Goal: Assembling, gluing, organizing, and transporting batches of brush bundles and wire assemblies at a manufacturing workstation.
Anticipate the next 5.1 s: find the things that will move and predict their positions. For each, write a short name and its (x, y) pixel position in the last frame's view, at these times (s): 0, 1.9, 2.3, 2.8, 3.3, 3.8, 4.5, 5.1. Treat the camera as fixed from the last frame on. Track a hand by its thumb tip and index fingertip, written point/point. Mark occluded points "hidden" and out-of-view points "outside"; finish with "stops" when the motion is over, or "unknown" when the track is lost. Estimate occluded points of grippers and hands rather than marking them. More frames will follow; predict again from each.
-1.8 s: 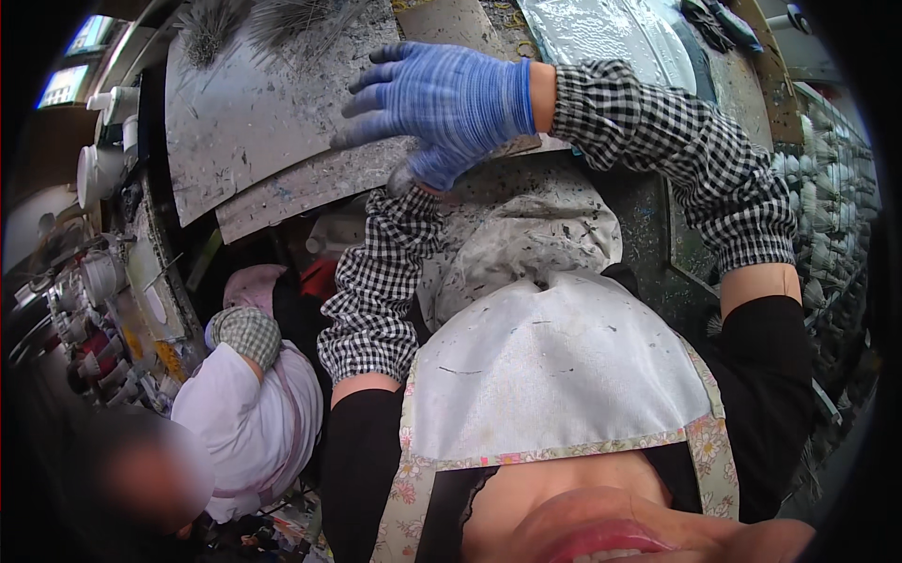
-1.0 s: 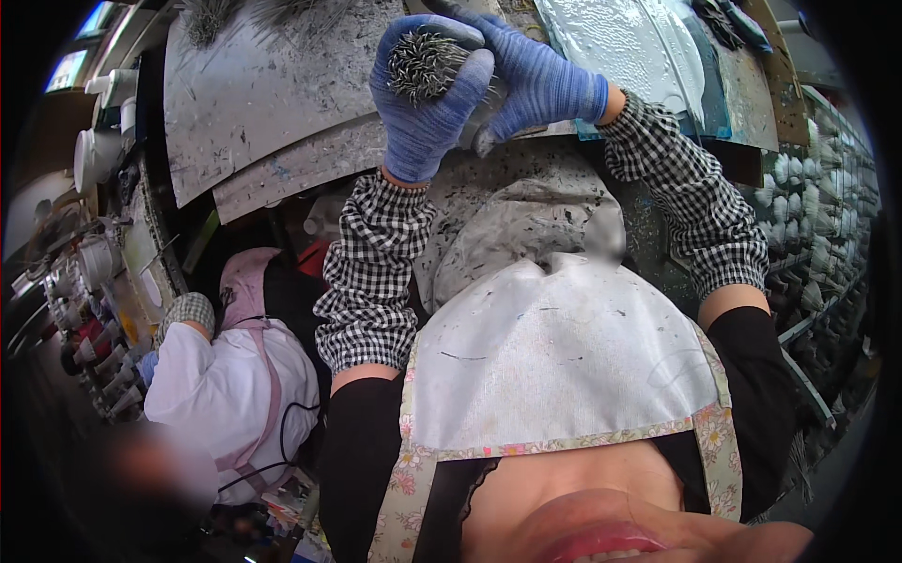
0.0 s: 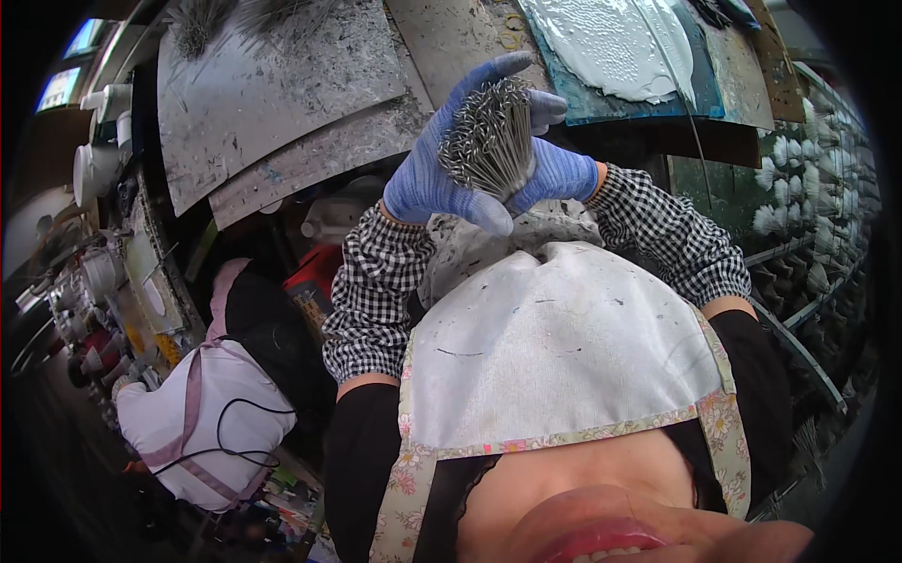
bundle of grey wires: (488, 137) hidden (436, 54) (459, 40) (520, 107) (497, 32) (490, 88) (463, 74)
left hand: (499, 223)/(508, 49) (484, 52)/outside (487, 58)/(458, 35) (493, 48)/(476, 39) (491, 220)/(491, 43) (518, 59)/(456, 2) (492, 167)/(415, 33) (490, 63)/(473, 44)
right hand: (487, 200)/(467, 172) (379, 137)/(304, 83) (453, 92)/(387, 4) (476, 86)/(468, 61) (547, 176)/(512, 125) (500, 100)/(481, 52) (496, 154)/(463, 113) (457, 101)/(448, 46)

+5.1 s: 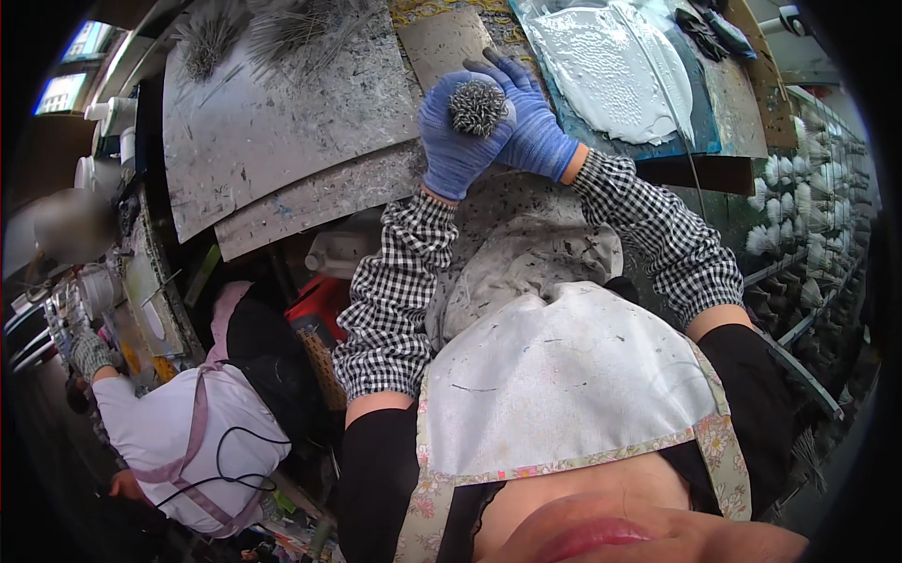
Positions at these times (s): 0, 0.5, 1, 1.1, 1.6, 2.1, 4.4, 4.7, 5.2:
bundle of grey wires: (478, 107) (471, 95) (479, 106) (479, 117) (501, 122) (399, 83) (481, 132) (466, 130) (573, 69)
left hand: (505, 97)/(490, 78) (499, 102)/(485, 84) (511, 115)/(495, 88) (511, 110)/(496, 91) (523, 116)/(511, 104) (444, 66)/(423, 51) (548, 76)/(521, 70) (529, 96)/(505, 71) (666, 42)/(635, 28)
right hand: (470, 134)/(463, 77) (496, 98)/(478, 43) (406, 63)/(386, 50) (451, 8)/outside outside (429, 18)/(426, 11) (442, 116)/(440, 73) (445, 146)/(429, 89) (558, 42)/(567, 17)

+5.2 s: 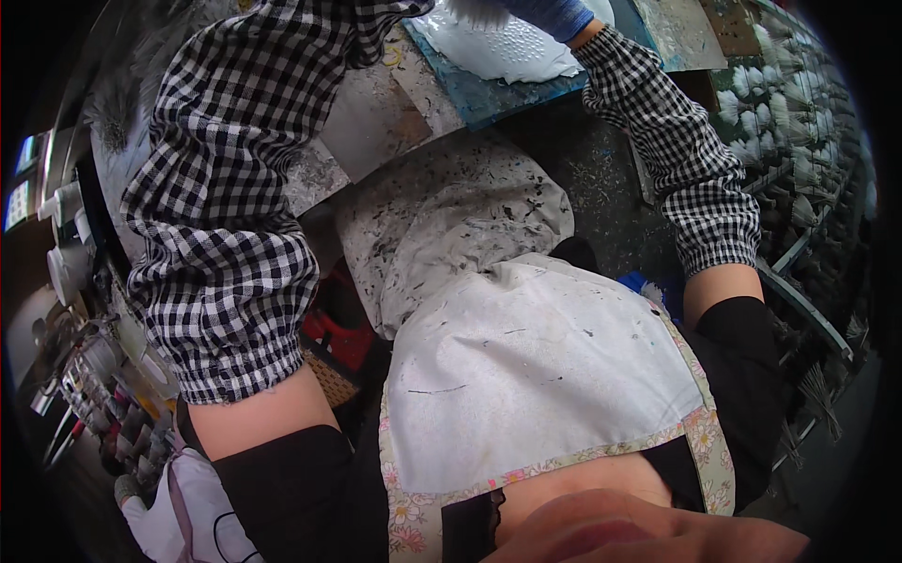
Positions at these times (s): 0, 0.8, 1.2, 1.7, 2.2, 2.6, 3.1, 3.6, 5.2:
bundle of grey wires: (476, 11) (481, 23) (502, 23) (502, 23) (510, 2) outside (339, 107) (350, 119) (500, 32)
left hand: outside outside outside outside outside outside (394, 125)/(369, 103) (399, 135)/(376, 115) outside
right hand: outside outside outside outside outside outside (449, 200)/(416, 183) (466, 183)/(438, 154) outside

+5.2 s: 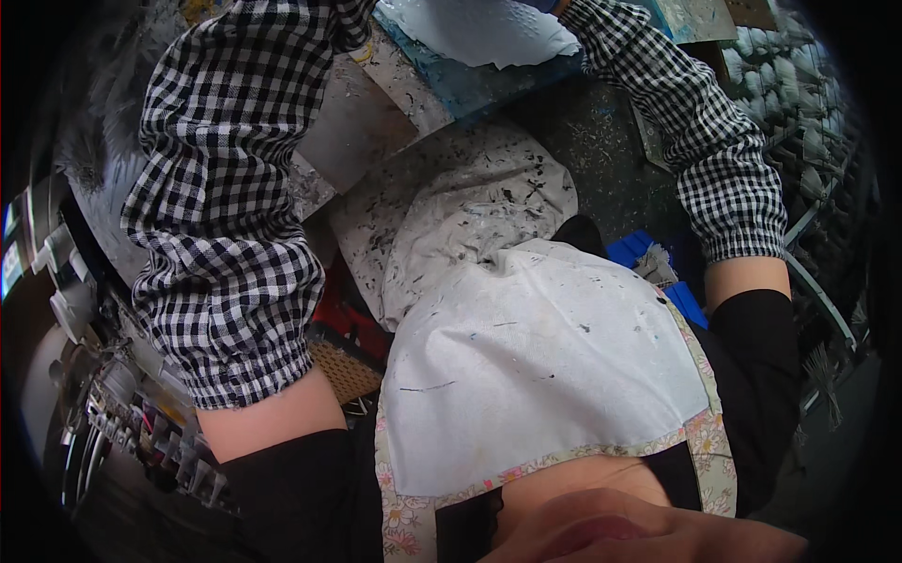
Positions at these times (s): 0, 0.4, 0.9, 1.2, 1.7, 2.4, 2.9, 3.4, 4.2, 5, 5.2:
bundle of grey wires: (465, 11) (476, 9) (478, 7) (472, 5) outside (324, 100) (333, 122) (355, 118) (404, 140) (355, 134) (354, 130)
right hand: outside outside outside outside outside (431, 204)/(387, 229) (442, 183)/(418, 160) (400, 183)/(387, 133) (386, 105)/(323, 85) (382, 145)/(377, 89) (386, 131)/(380, 71)

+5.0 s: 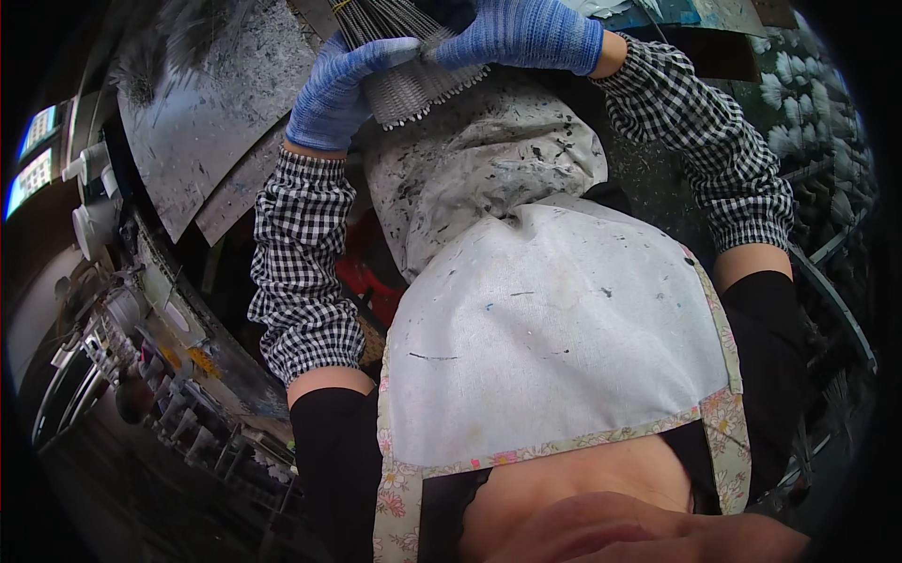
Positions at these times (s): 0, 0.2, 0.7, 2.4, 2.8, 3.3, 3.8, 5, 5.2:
bundle of grey wires: (402, 53) (401, 51) (392, 48) outside (452, 25) (195, 19) (148, 40) outside outside
yellow rubber band: (342, 6) (343, 1) outside hidden hidden (190, 18) (137, 39) hidden hidden
left hand: (387, 47)/(411, 35) (376, 44)/(402, 39) (369, 46)/(389, 38) outside (379, 10)/outside outside (137, 22)/(142, 23) outside (169, 0)/outside
right hand: (426, 61)/(429, 19) (432, 50)/(434, 2) (453, 55)/(442, 32) outside outside unknown

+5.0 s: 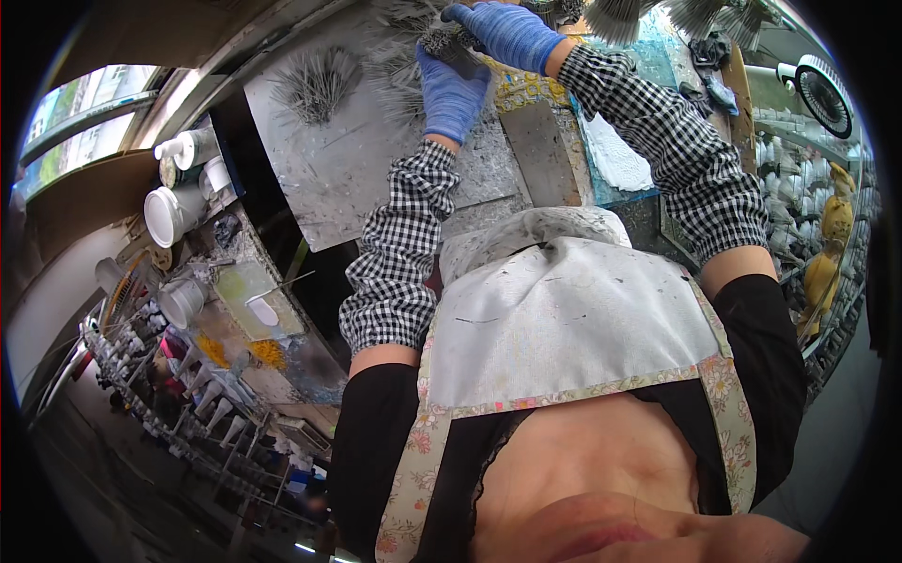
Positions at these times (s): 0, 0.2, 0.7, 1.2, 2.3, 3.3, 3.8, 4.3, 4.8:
bundle of grey wires: (448, 51) (458, 44) (452, 41) (458, 34) (388, 6) (597, 71) (738, 320) (700, 450) (675, 505)
metal rod with hanging wire bundles: (613, 14) (627, 18) (581, 21) outside outside (713, 235) (688, 406) (660, 475) (651, 521)
left hand: (486, 64)/(437, 41) (457, 81)/(428, 47) (435, 46)/(426, 37) (441, 36)/(431, 25) (361, 1)/outside (536, 11)/(532, 13) (726, 210)/(726, 209) (716, 369)/(723, 367) (689, 459)/(695, 456)
right hand: (474, 31)/(456, 16) (494, 24)/(464, 9) (525, 80)/(499, 46) (614, 130)/(617, 108) outside (733, 267)/(732, 259) (682, 442)/(688, 441) (647, 508)/(655, 509) (636, 543)/(640, 538)

